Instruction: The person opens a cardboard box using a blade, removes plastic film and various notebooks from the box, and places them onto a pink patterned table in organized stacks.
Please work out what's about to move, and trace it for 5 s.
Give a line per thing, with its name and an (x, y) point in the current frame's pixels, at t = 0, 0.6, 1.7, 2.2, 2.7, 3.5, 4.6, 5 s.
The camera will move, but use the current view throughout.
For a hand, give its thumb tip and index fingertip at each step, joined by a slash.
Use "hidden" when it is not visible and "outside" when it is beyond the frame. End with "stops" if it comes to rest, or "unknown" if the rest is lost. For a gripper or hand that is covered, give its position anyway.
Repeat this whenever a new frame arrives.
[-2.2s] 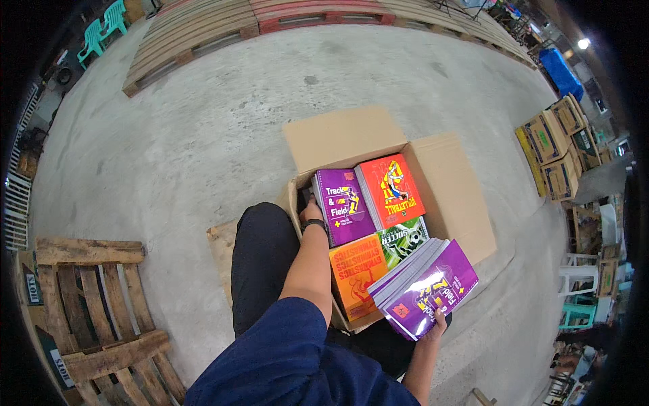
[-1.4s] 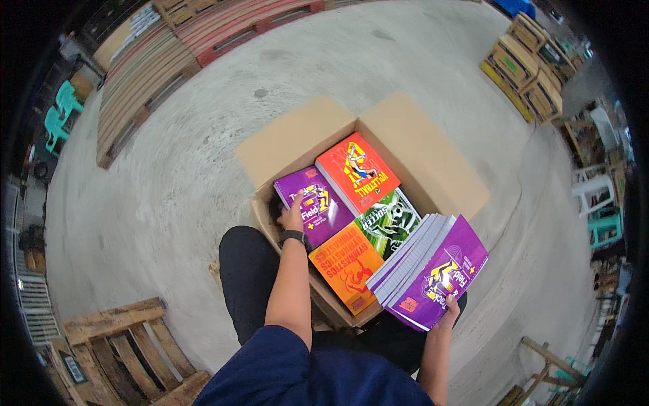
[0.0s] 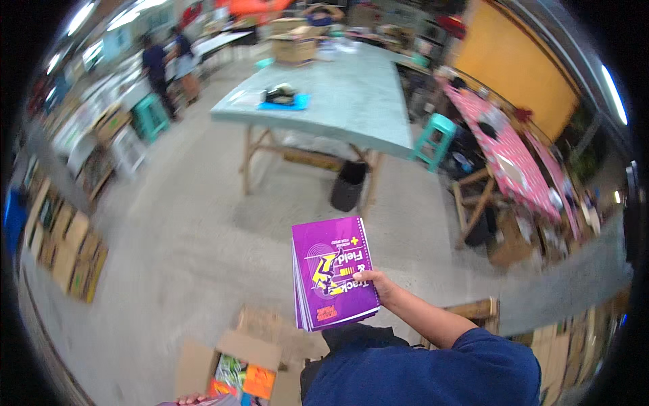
stack of purple Track & Field notebooks: (335, 272) (343, 269) (410, 221) (419, 168) (435, 150) (439, 161) (433, 161) (433, 161)
stack of purple Track & Field notebooks: (208, 402) (252, 226) (372, 194) (379, 160) (389, 146) (415, 142) (440, 158) (440, 162)
left hand: (188, 400)/(182, 381) (236, 243)/(245, 232) (359, 195)/(361, 192) (364, 163)/(366, 162) (375, 149)/(376, 148) (402, 143)/(401, 142) (442, 155)/(443, 158) (436, 153)/(437, 159)
right hand: (353, 280)/(340, 273) (352, 282)/(359, 274) (412, 232)/(417, 231) (421, 175)/(423, 173) (438, 154)/(438, 154) (442, 165)/(441, 167) (442, 169)/(441, 172) (443, 169)/(444, 178)

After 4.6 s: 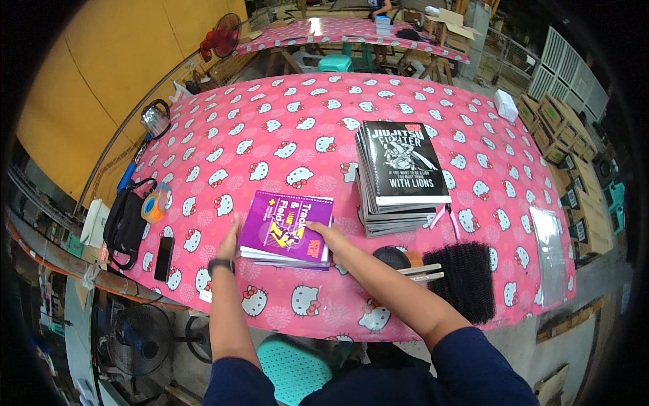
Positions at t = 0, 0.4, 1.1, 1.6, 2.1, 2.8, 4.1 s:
stack of purple Track & Field notebooks: (287, 227) (303, 231) (426, 324) hidden hidden hidden hidden
left hand: (253, 207)/(259, 204) (243, 227)/(259, 223) (492, 332)/(493, 328) (576, 359)/(575, 359) unknown
right hand: (320, 221)/(321, 223) (325, 218)/(349, 213) (500, 395)/(500, 391) outside unknown

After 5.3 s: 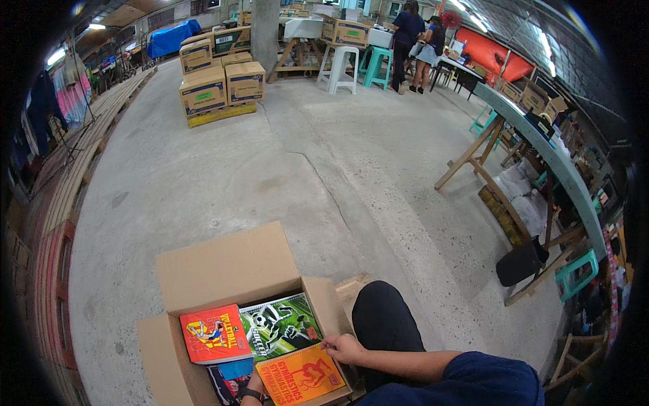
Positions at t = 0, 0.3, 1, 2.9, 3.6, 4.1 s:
stack of orange Gymnastics notebooks: (300, 376) (304, 375) (304, 373) (313, 370) (309, 373) (308, 372)
left hand: (254, 358)/(272, 361) (256, 356)/(279, 360) (264, 357)/(278, 360) (280, 357)/(281, 354) (276, 370)/(277, 365) (274, 370)/(275, 365)

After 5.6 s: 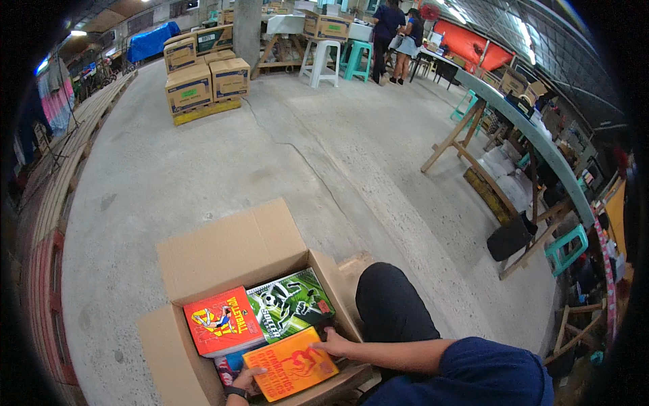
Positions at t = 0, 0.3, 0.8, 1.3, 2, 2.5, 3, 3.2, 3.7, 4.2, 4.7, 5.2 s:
stack of orange Gymnastics notebooks: (290, 364) (281, 365) outside hidden hidden (620, 232) (614, 248) (615, 243) (612, 243) (616, 253) (619, 274) (617, 286)
left hand: (264, 369)/(266, 360) (250, 365)/(259, 361) unknown
right hand: (309, 350)/(321, 326) (293, 350)/(291, 350) outside/(276, 328) unknown

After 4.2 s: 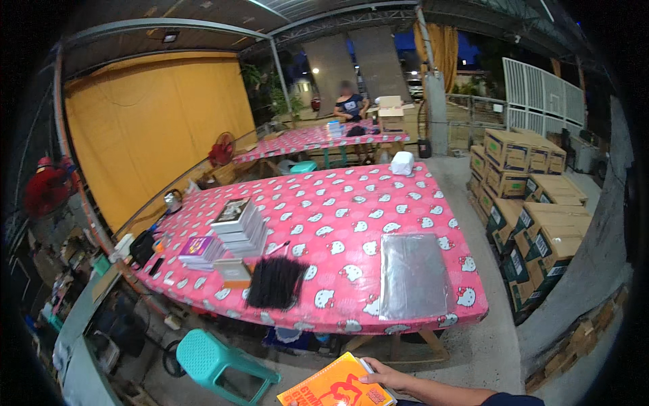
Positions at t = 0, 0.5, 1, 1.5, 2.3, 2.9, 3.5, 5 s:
stack of orange Gymnastics notebooks: (337, 388) (347, 312) (351, 289) (350, 278) (346, 285) stops
left hand: (293, 400)/(311, 391) (311, 318)/(323, 317) (330, 308)/(343, 316) (309, 301)/(313, 301) (330, 275)/(337, 280) (326, 277)/(335, 281) (326, 276)/(335, 281) (326, 290)/(331, 290)
right hand: (360, 379)/(359, 362) (367, 298)/(368, 296) (354, 260)/(349, 270) (400, 259)/(400, 258) (376, 295)/(379, 296) (377, 289)/(377, 291) (369, 291)/(375, 290) (367, 263)/(365, 265)

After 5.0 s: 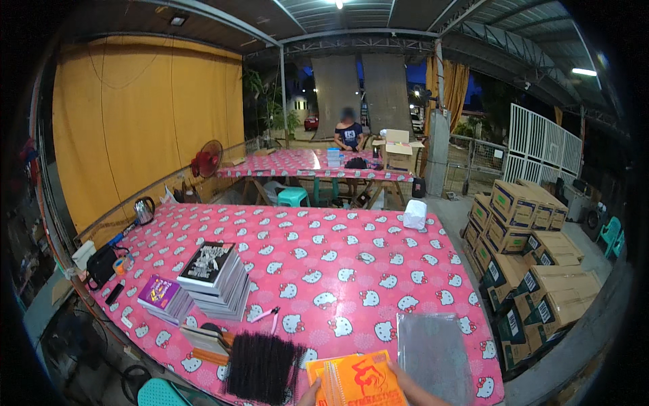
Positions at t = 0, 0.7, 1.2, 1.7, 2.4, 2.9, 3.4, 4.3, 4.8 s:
stack of orange Gymnastics notebooks: (357, 384) (341, 388) outside outside (302, 375) (328, 307) (306, 289) (253, 294) (243, 301)
pink-handled pliers: (270, 317) (270, 317) (270, 317) (270, 317) (270, 317) (270, 317) (269, 322) (193, 401) (276, 389)
left hand: (328, 383)/(332, 378) (325, 384)/(329, 379) outside/(325, 405) outside (290, 368)/(291, 351) (325, 298)/(318, 295) (261, 321)/(258, 318) (185, 403)/(179, 399) outside
right hand: (386, 362)/(379, 359) (368, 379)/(363, 373) (370, 377)/(362, 375) (377, 393)/(357, 391) (347, 373)/(330, 366) (358, 306)/(344, 303) (348, 294)/(329, 288) (278, 289)/(279, 287) (291, 396)/(285, 385)

